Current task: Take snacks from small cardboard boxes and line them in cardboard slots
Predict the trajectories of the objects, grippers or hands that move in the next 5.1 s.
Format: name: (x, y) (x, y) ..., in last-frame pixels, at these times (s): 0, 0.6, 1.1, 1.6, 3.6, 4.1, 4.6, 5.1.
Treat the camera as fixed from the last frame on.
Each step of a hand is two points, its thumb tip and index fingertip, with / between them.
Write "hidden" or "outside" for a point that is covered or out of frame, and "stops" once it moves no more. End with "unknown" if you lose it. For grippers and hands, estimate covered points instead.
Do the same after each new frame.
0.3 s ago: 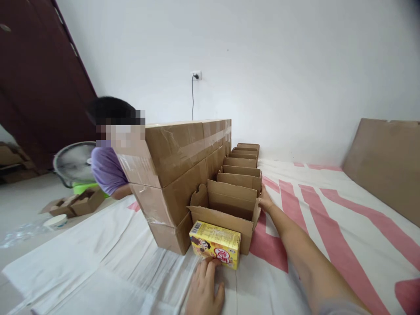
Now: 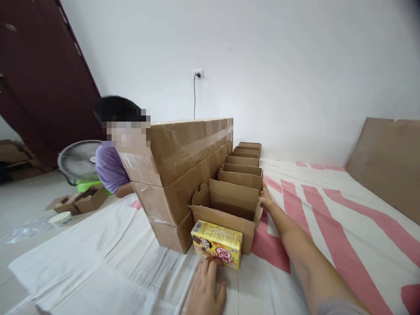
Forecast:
left hand: (218, 282)/(221, 264) (217, 278)/(222, 265) (226, 277)/(222, 260) (231, 291)/(225, 269) outside outside outside/(220, 314) outside

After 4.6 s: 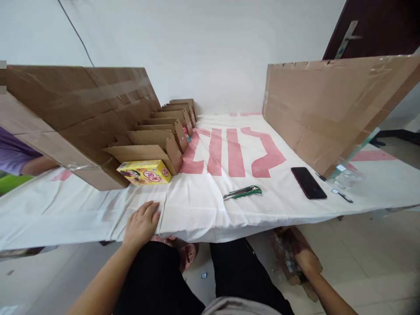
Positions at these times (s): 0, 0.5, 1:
right hand: (293, 244)/(290, 248) (273, 209)/(262, 205) (274, 214)/(270, 211)

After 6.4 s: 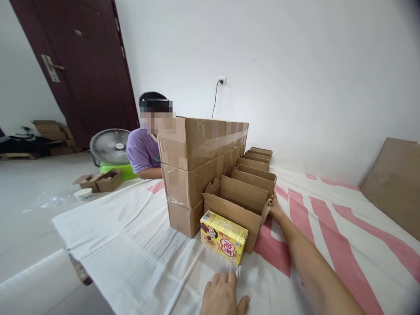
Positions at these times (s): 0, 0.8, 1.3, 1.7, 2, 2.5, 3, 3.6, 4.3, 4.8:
small taped cardboard box: hidden hidden (145, 165) (145, 165) (145, 165) (145, 165) (143, 253) outside outside outside
left hand: (244, 300)/(236, 286) (244, 303)/(237, 286) (246, 304)/(237, 285) (247, 300)/(243, 290) outside outside outside unknown

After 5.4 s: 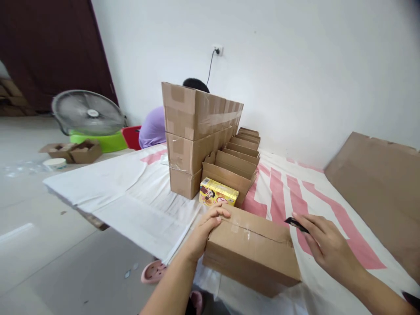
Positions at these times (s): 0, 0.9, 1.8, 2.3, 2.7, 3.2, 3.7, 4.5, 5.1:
green utility knife: (301, 227) (264, 210) (279, 217) (310, 237) (313, 275) (327, 287) stops
right hand: (307, 231)/(293, 217) (242, 221)/(229, 212) (263, 229)/(249, 223) (311, 240)/(281, 233) (318, 277)/(296, 263) (295, 237)/(284, 229) (242, 222)/(231, 223) (243, 226)/(233, 230) (242, 232)/(228, 230)

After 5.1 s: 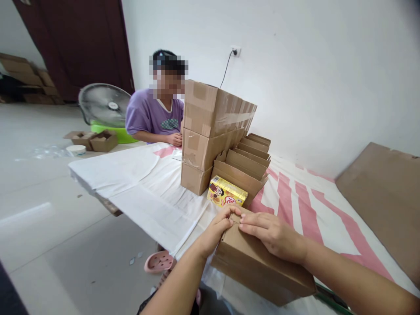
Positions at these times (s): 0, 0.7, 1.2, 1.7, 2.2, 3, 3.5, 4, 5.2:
small taped cardboard box: (262, 261) (262, 261) (263, 261) (264, 258) (281, 274) (269, 256) (262, 251) (265, 253) (286, 276)
strip of clear tape: hidden hidden (257, 232) (275, 235) hidden hidden outside hidden hidden
left hand: (234, 224)/(240, 216) (233, 224)/(240, 215) (234, 225)/(241, 216) (235, 223)/(242, 213) (264, 270)/(280, 271) (238, 223)/(238, 215) (232, 215)/(233, 211) (235, 216)/(237, 214) (261, 280)/(266, 275)
right hand: (252, 233)/(239, 229) (250, 228)/(247, 235) (262, 228)/(258, 237) (282, 224)/(283, 228) (295, 245)/(298, 251) outside outside outside (308, 279)/(303, 253)

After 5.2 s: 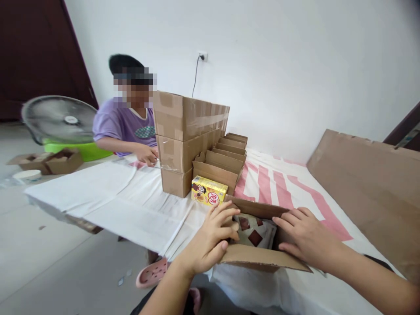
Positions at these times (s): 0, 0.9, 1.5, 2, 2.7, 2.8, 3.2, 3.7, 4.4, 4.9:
small taped cardboard box: (257, 242) (255, 237) (252, 236) (251, 236) (253, 237) (253, 237) (252, 236) (252, 238) (255, 240) (253, 248)
left hand: (233, 245)/(241, 244) (229, 240)/(227, 226) (231, 248)/(228, 222) (231, 250)/(225, 216) (232, 247)/(225, 215) (231, 248)/(225, 216) (231, 249)/(224, 217) (229, 246)/(224, 214) (225, 240)/(223, 209) (225, 238)/(225, 210)
right hand: (276, 241)/(273, 224) (278, 240)/(272, 210) (279, 237)/(270, 206) (277, 220)/(269, 201) (268, 207)/(264, 199) (264, 203)/(260, 199) (256, 200)/(266, 205) (254, 203)/(268, 204) (255, 204)/(269, 206) (236, 236)/(236, 234)

